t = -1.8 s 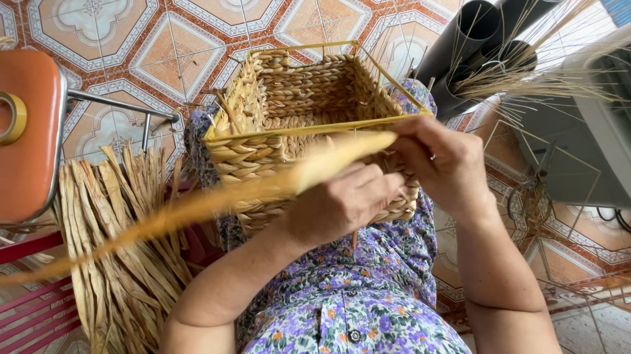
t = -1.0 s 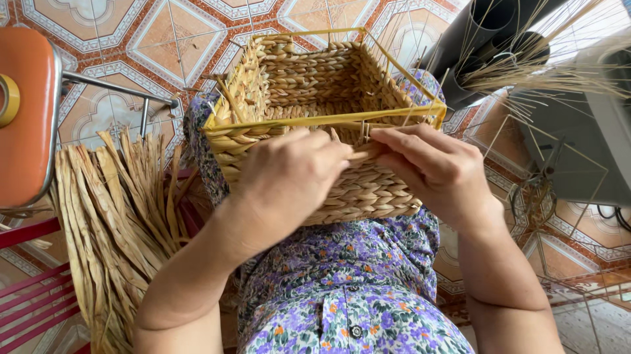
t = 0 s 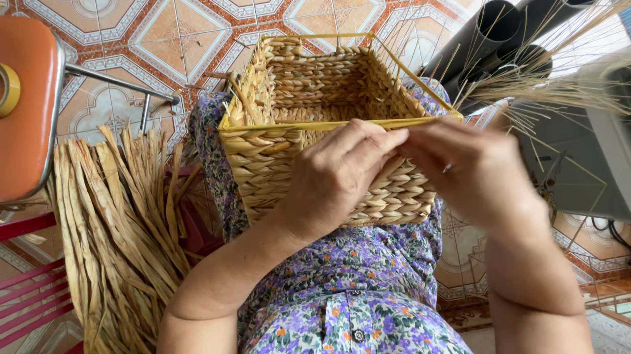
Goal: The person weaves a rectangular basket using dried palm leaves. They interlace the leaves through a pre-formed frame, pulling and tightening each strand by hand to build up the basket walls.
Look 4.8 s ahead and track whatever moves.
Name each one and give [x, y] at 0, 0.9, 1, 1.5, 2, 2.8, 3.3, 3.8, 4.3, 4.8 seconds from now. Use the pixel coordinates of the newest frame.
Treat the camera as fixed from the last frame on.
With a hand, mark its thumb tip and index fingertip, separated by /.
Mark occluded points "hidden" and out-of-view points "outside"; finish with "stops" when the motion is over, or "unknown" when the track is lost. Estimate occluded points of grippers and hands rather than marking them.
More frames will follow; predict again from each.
rectangular woven basket with yellow frame: [333, 130] [336, 132] [336, 133] [343, 133] [347, 129] [397, 133] [418, 107] [414, 130] [414, 130] [420, 130]
long dried leaf strand: [389, 172] [398, 175] [394, 176] [379, 180] [384, 176] [412, 180] stops
long pale dried leaf strand: hidden hidden hidden hidden hidden hidden hidden hidden [301, 258] [314, 229]
left hand: [391, 152]/[398, 136] [396, 158]/[403, 138] [402, 160]/[404, 135] [364, 160]/[368, 138] [379, 154]/[363, 145] [374, 157]/[372, 151] [110, 186]/[94, 194] [92, 208]/[76, 190] [456, 263]/[462, 226] [459, 166]/[462, 142]
right hand: [410, 140]/[404, 134] [391, 129]/[375, 126] [392, 125]/[385, 124] [359, 130]/[361, 135] [388, 85]/[377, 89] [506, 133]/[503, 127] [560, 126]/[552, 123] [550, 171]/[539, 160] [458, 247]/[470, 235] [492, 140]/[512, 133]

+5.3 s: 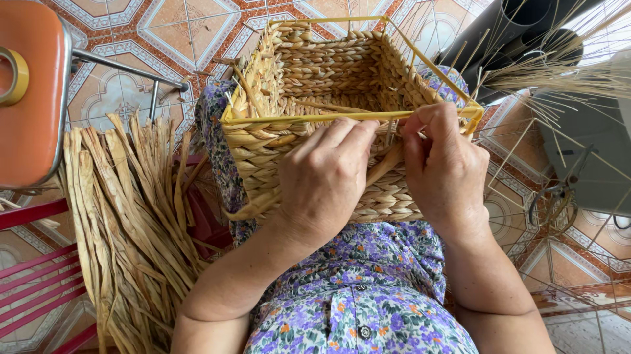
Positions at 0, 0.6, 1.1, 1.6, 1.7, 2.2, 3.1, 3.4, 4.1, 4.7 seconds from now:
rectangular woven basket with yellow frame: [343, 120] [348, 118] [355, 111] [359, 109] [361, 109] [368, 107] [367, 103] [370, 102] stops
long pale dried leaf strand: [264, 202] hidden hidden [270, 190] [271, 189] [269, 202] [301, 144] [309, 146] [318, 207] [323, 170]
left hand: [369, 136]/[373, 123] [376, 129]/[379, 122] [390, 125]/[389, 121] [385, 135]/[382, 130] [388, 138]/[385, 132] [405, 137]/[404, 139] [407, 150]/[396, 124] [395, 121]/[394, 102] [420, 118]/[412, 107] [430, 114]/[432, 104]
right hand: [411, 129]/[420, 125] [419, 126]/[427, 122] [433, 123]/[441, 116] [437, 128]/[442, 123] [437, 128]/[442, 124] [412, 153]/[414, 125] [408, 123]/[411, 102] [412, 128]/[422, 107] [466, 130]/[460, 108] [470, 97]/[474, 90]

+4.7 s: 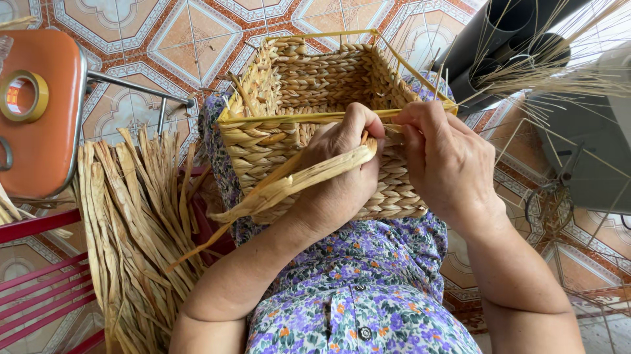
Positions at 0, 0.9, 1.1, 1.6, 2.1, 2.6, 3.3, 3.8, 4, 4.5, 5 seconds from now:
rectangular woven basket with yellow frame: [331, 124] [333, 117] [331, 118] [331, 123] [333, 123] [335, 123] [333, 121] [330, 119] [333, 117] [337, 117] [338, 108]
long dried leaf strand: [251, 202] [271, 182] [288, 158] [312, 116] [363, 102] [430, 85] [429, 93] [433, 121] [434, 131] [437, 155] [487, 252]
long pale dried leaf strand: [291, 184] [304, 223] [301, 237] [302, 225] [305, 199] [310, 209] [305, 199] [298, 208] [300, 209] [301, 214] [287, 231]
left hand: [378, 136]/[374, 129] [376, 145]/[377, 138] [376, 140]/[378, 136] [380, 146]/[379, 140] [387, 136]/[382, 129] [398, 139]/[403, 121] [390, 141]/[388, 132] [382, 133]/[382, 118] [382, 132]/[384, 116] [381, 135]/[391, 117] [376, 153]/[384, 117]
right hand: [407, 122]/[408, 117] [359, 121]/[345, 119] [373, 105]/[374, 100] [393, 78]/[395, 70] unknown

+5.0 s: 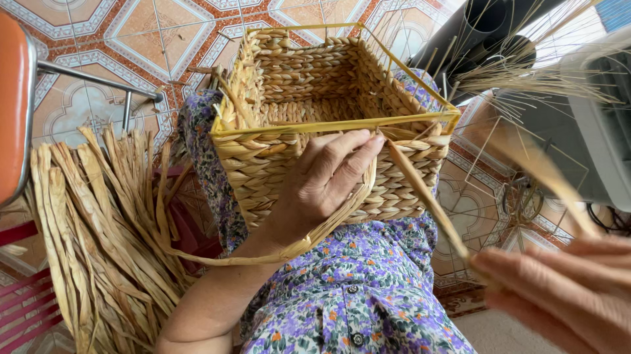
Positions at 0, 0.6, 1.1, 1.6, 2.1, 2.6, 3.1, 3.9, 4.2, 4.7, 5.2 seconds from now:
rectangular woven basket with yellow frame: [330, 126] [332, 126] [334, 125] [333, 123] [332, 118] [330, 120] [337, 116] [338, 112] [329, 114] [342, 113] [339, 109]
long dried leaf strand: [468, 258] [405, 168] [434, 227] [424, 224] [420, 225] [425, 225] [418, 227] [517, 73] [467, 122] [466, 134] [489, 128]
long pale dried leaf strand: [281, 256] [278, 247] [399, 286] [544, 243] [539, 227] [542, 279] [493, 160] [461, 166] [446, 173] [445, 171] [517, 163]
left hand: [368, 170]/[377, 137] [382, 154]/[408, 123] [395, 143]/[416, 128] [397, 136]/[407, 130] [405, 128]/[409, 117] [411, 133]/[423, 116] [416, 123]/[416, 112] [425, 126]/[425, 113] [424, 121]/[429, 115] [423, 114]/[431, 97] [440, 140]/[438, 87]
right hand: [519, 314]/[490, 274] [391, 182]/[411, 144] [432, 159]/[434, 155] [485, 143]/[473, 123] [431, 158]/[441, 147] [433, 148]/[448, 136] [423, 209]/[435, 192] [457, 107]/[459, 99] [455, 146]/[472, 124] [473, 133]/[469, 125] [519, 167]/[534, 146]

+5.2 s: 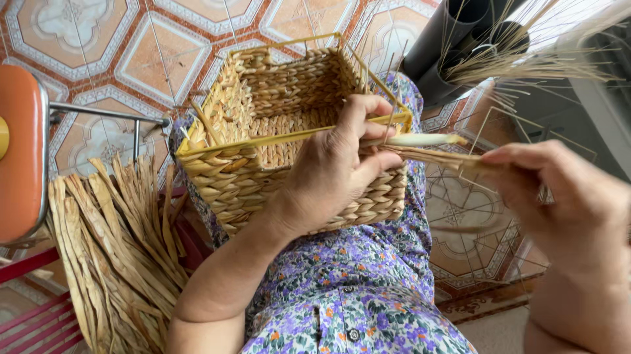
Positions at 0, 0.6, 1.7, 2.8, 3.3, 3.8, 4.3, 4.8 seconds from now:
rectangular woven basket with yellow frame: [298, 136] [300, 134] [298, 134] [303, 138] [303, 135] [304, 133] [258, 122] [343, 98]
long dried leaf strand: [439, 140] [430, 184] [414, 182] [440, 183] [440, 183] [435, 102] outside outside
long pale dried leaf strand: [483, 165] [423, 138] [394, 54] [482, 147] [508, 120] [555, 112] [414, 66] [373, 157]
left hand: [396, 154]/[383, 108] [384, 177]/[398, 163] [407, 165]/[389, 163] [355, 154]/[351, 104] [385, 149]/[393, 125] [427, 133]/[402, 135] [340, 67]/[320, 87] [208, 73]/[210, 59]
right hand: [474, 172]/[486, 152] [444, 111]/[440, 108] [412, 114]/[420, 97] [497, 98]/[479, 108] [544, 127]/[491, 134] [439, 90]/[435, 86] [439, 132]/[438, 113] [469, 77]/[468, 69]

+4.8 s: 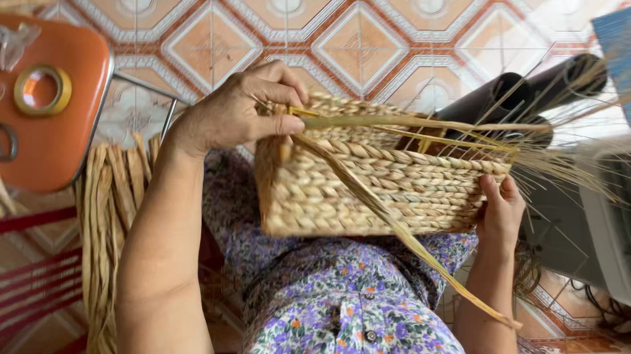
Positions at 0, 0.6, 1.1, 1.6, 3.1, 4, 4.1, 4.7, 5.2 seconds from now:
rectangular woven basket with yellow frame: [385, 167] [374, 144] [370, 143] [373, 143] [368, 147] [367, 148] [367, 146] [368, 145] [373, 147]
long dried leaf strand: [424, 123] [382, 119] [374, 51] [382, 124] [370, 167] [332, 197] [332, 195] [337, 200] [403, 117]
long pale dried leaf strand: [399, 228] [367, 225] [344, 237] [352, 242] [296, 166] [415, 146] [419, 161] [427, 166] [438, 168]
left hand: [296, 134]/[298, 120] [281, 124]/[272, 106] [271, 120]/[269, 113] [287, 115]/[289, 116] [284, 115]/[283, 117] [297, 131]/[296, 131] [297, 128]/[296, 130] [299, 130]/[294, 124] [311, 127]/[306, 127]
right hand: [485, 174]/[485, 165] [470, 156]/[500, 142] [300, 131]/[294, 119] [311, 145]/[312, 119] [300, 140]/[296, 125] [378, 160]/[382, 153] [383, 178]/[382, 167] [391, 192]/[376, 175] [352, 140]/[343, 119]

